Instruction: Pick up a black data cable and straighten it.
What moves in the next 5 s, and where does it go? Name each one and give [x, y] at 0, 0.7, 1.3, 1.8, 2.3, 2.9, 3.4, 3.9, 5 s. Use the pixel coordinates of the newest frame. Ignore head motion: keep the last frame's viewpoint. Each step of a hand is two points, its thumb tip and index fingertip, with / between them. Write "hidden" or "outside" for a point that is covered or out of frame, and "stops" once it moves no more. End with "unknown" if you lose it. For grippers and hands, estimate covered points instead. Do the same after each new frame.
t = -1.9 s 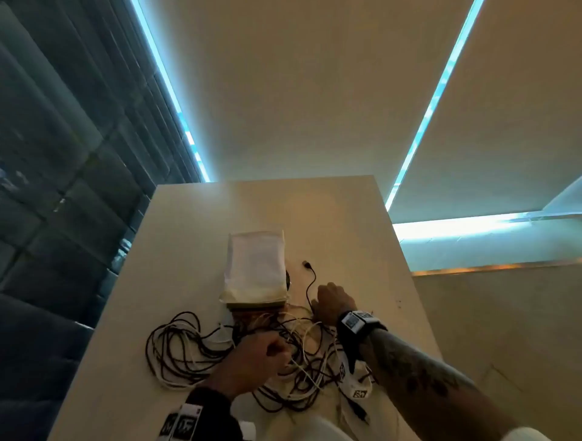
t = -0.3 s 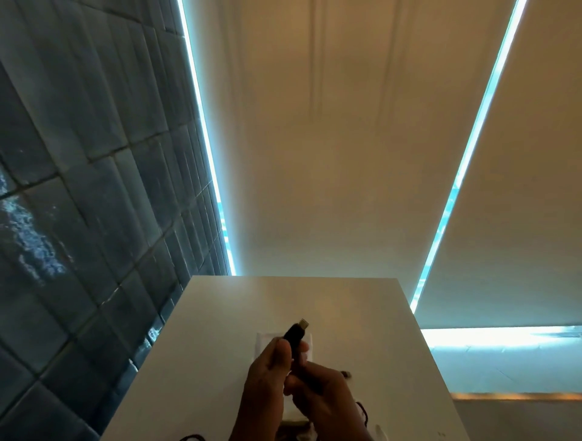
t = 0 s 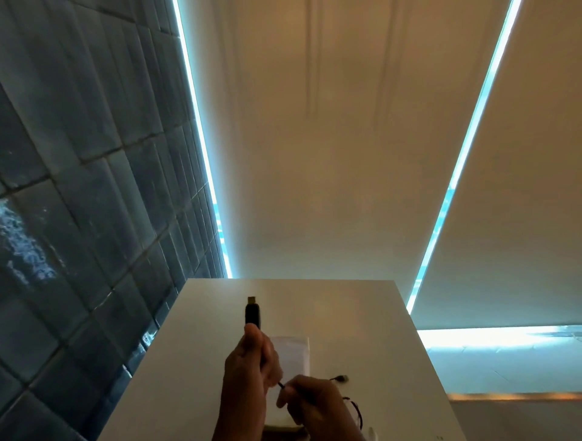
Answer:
black data cable: [280, 385] [257, 391] [238, 388] hidden hidden [258, 371] [259, 407] [236, 391] [264, 391]
left hand: [251, 326]/[272, 358] [216, 310]/[228, 334] [237, 334]/[250, 364] unknown
right hand: [296, 381]/[295, 398] [301, 399]/[298, 418] [269, 376]/[266, 401] unknown

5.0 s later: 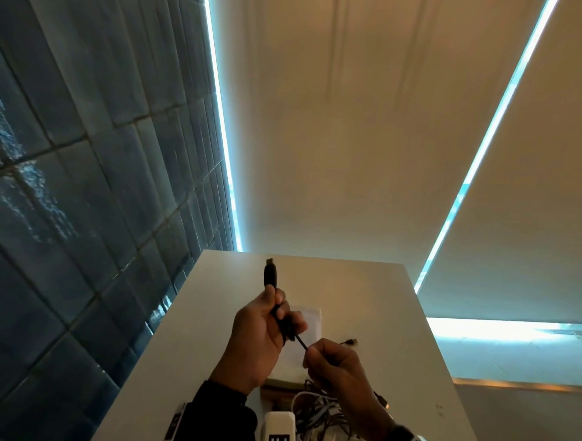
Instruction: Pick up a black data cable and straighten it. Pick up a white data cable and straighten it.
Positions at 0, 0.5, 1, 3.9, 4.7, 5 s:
black data cable: [295, 336] [285, 343] [280, 368] [340, 373] [322, 367] [324, 366]
white data cable: hidden hidden hidden [367, 428] [367, 403] [349, 341]
left hand: [272, 286]/[282, 303] [255, 255]/[261, 273] [264, 285]/[271, 301] [326, 292]/[334, 302] [311, 297]/[320, 310] [313, 296]/[326, 304]
right hand: [307, 349]/[306, 368] [307, 373]/[312, 393] [323, 323]/[320, 342] [424, 427]/outside [383, 388]/[380, 386] [355, 341]/[354, 339]

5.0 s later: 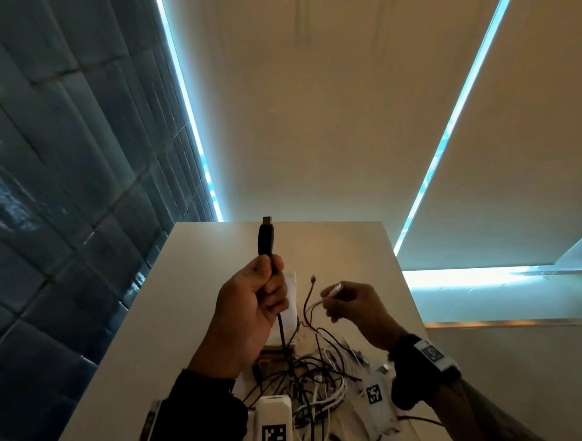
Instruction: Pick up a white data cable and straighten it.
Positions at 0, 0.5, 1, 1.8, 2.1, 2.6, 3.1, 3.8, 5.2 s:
black data cable: [281, 331] [266, 336] [270, 329] [245, 333] [226, 346] [254, 335] [229, 338] [228, 342] [214, 348]
white data cable: [320, 301] [303, 322] [287, 320] [269, 313] [266, 320] [261, 285] [254, 311] [257, 276] [242, 309]
left hand: [268, 260]/[282, 267] [272, 257]/[288, 267] [258, 254]/[279, 264] [236, 248]/[247, 271] [223, 252]/[237, 268] [239, 263]/[259, 264] [195, 243]/[203, 260] [211, 257]/[221, 270] [202, 251]/[207, 269]
right hand: [325, 301]/[324, 299] [288, 268]/[281, 286] [283, 290]/[273, 312] [287, 317]/[289, 339] [302, 330]/[299, 345] [270, 304]/[271, 322] [297, 334]/[298, 352] [290, 289]/[287, 301] [295, 332]/[294, 352]

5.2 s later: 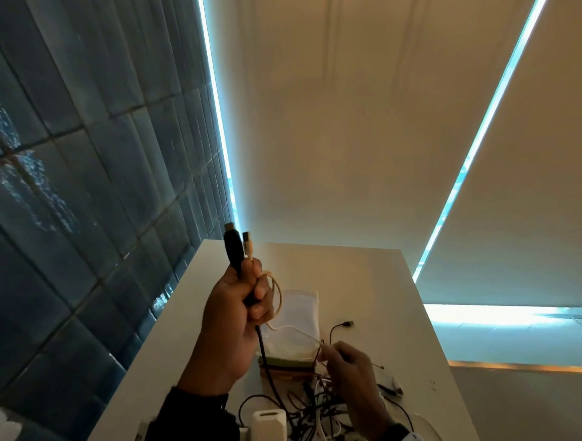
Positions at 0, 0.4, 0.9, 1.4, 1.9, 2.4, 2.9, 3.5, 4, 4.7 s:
black data cable: [261, 345] [280, 341] [282, 348] [258, 335] [249, 333] [267, 335] [282, 348] [251, 330] [236, 341] [284, 353]
white data cable: [276, 318] [296, 289] [298, 310] [266, 305] [267, 302] [286, 289] [284, 311] [267, 293] [257, 301] [286, 323]
left hand: [253, 260]/[259, 275] [279, 282]/[291, 292] [272, 272]/[276, 289] [239, 256]/[244, 269] [243, 251]/[245, 264] [265, 282]/[276, 285] [270, 284]/[283, 294] [233, 256]/[237, 272] [230, 264]/[238, 277] [277, 290]/[290, 301]
right hand: [322, 346]/[320, 364] [310, 319]/[308, 336] [298, 342]/[298, 363] [310, 352]/[312, 373] [316, 348]/[314, 365] [310, 309]/[305, 327] [293, 335]/[292, 352] [301, 351]/[308, 375] [318, 335]/[317, 356] [298, 340]/[299, 358]

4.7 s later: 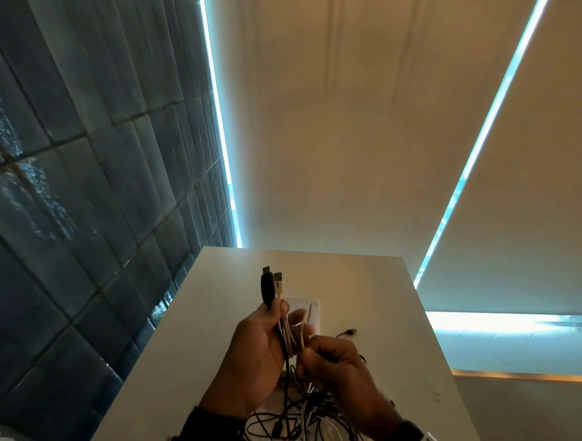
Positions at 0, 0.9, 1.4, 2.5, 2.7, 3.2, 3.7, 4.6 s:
black data cable: [287, 366] [255, 340] [242, 345] [266, 354] [251, 354] [233, 348] [272, 352] [247, 343]
white data cable: [289, 335] [264, 295] [250, 299] [278, 307] [268, 305] [241, 292] [284, 320] [253, 290]
left hand: [280, 300]/[293, 312] [234, 267]/[235, 274] [219, 268]/[224, 281] [250, 275]/[256, 285] [244, 274]/[247, 288] [218, 263]/[217, 277] [270, 291]/[278, 304] [228, 265]/[231, 274]
right hand: [302, 352]/[302, 372] [305, 360]/[312, 386] [320, 355]/[317, 373] [292, 356]/[298, 379] [299, 368]/[307, 392] [315, 374]/[317, 393] [306, 326]/[304, 338] [290, 360]/[297, 387]

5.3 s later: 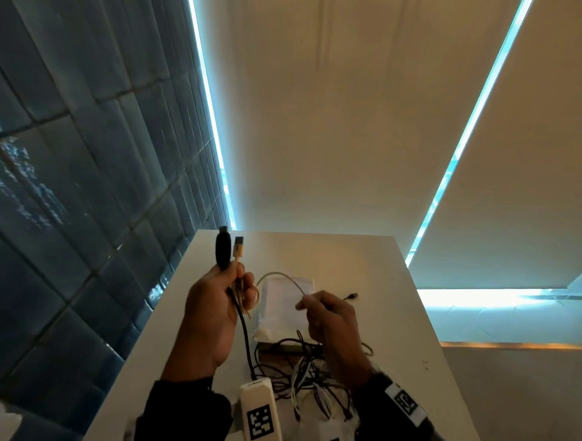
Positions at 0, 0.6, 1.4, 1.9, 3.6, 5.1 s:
black data cable: [244, 327] [250, 325] [236, 328] [265, 334] [263, 327] [283, 316]
white data cable: [253, 293] [257, 279] [247, 280] [268, 294] [267, 287] [296, 279]
left hand: [235, 262]/[243, 273] [230, 256]/[232, 272] [225, 253]/[230, 270] [257, 269]/[265, 277] [247, 261]/[259, 269] [266, 253]/[275, 271]
right hand: [305, 299]/[299, 313] [286, 333]/[291, 360] [312, 324]/[306, 333] [285, 311]/[277, 322] [280, 313]/[277, 327] [431, 361]/[409, 357]

